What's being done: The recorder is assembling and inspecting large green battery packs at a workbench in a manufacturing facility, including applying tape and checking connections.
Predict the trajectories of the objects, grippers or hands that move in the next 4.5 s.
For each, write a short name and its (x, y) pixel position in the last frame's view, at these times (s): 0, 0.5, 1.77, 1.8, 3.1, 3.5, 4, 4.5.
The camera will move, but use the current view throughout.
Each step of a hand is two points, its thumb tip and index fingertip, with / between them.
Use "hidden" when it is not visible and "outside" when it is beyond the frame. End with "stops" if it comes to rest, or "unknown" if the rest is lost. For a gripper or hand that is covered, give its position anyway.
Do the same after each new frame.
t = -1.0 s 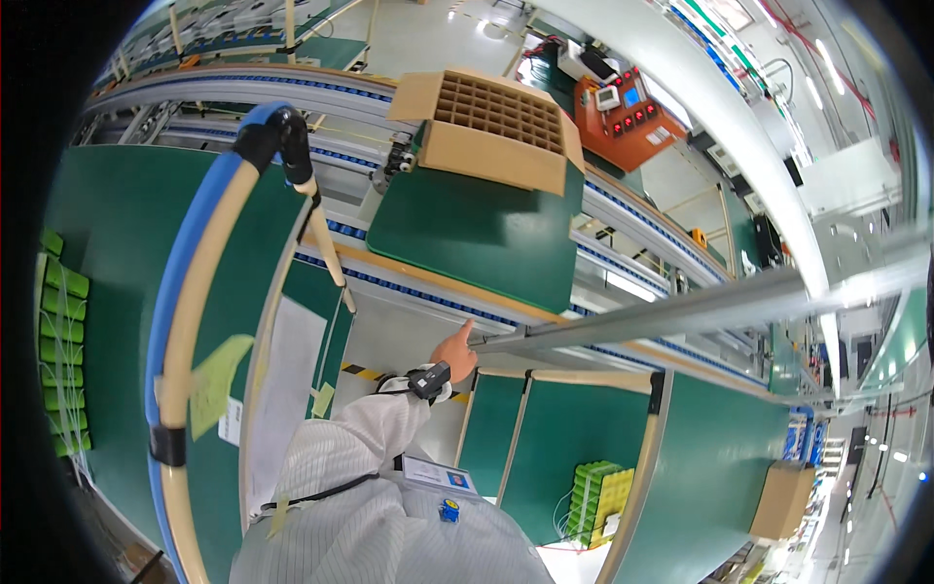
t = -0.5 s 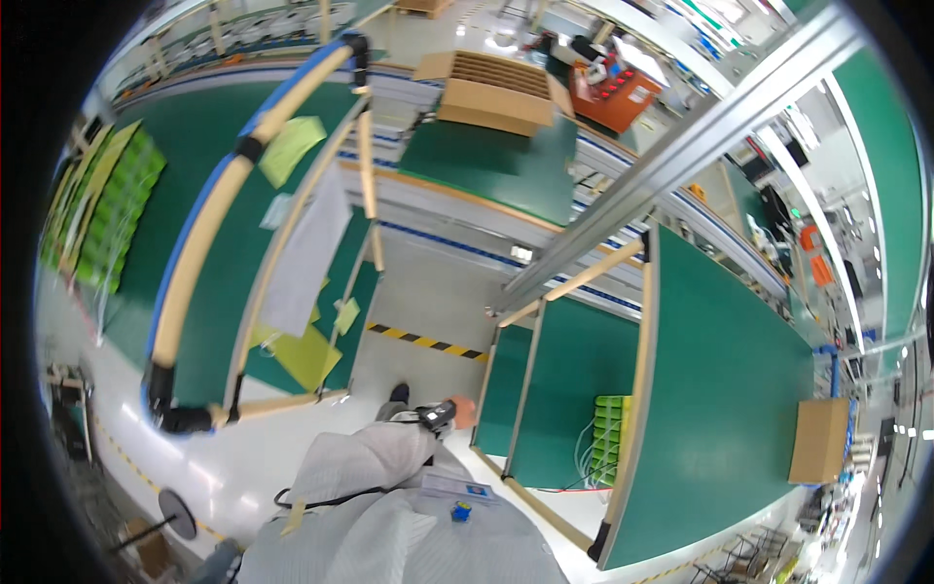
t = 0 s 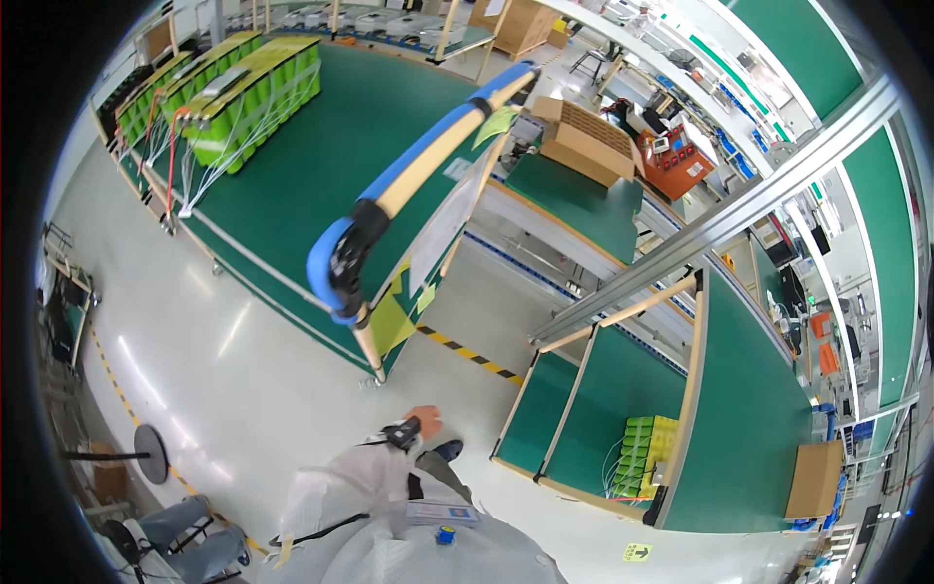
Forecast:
left hand: (441, 421)/(436, 419) (352, 449)/(345, 447) outside outside outside outside outside outside
right hand: (526, 549)/(523, 550) (522, 572)/(521, 570) outside outside outside outside outside outside

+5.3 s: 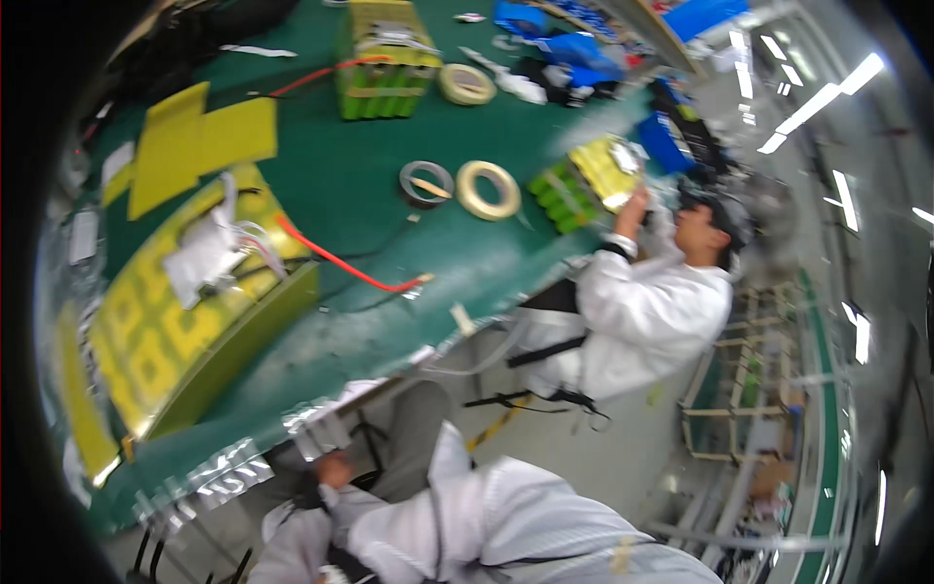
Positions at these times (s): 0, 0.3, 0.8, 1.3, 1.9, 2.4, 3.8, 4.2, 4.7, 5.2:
left hand: (359, 466)/(350, 457) (317, 423)/(312, 418) (275, 436)/(261, 422) (285, 431)/(273, 426) (284, 419)/(269, 412) (280, 421)/(266, 412) unknown

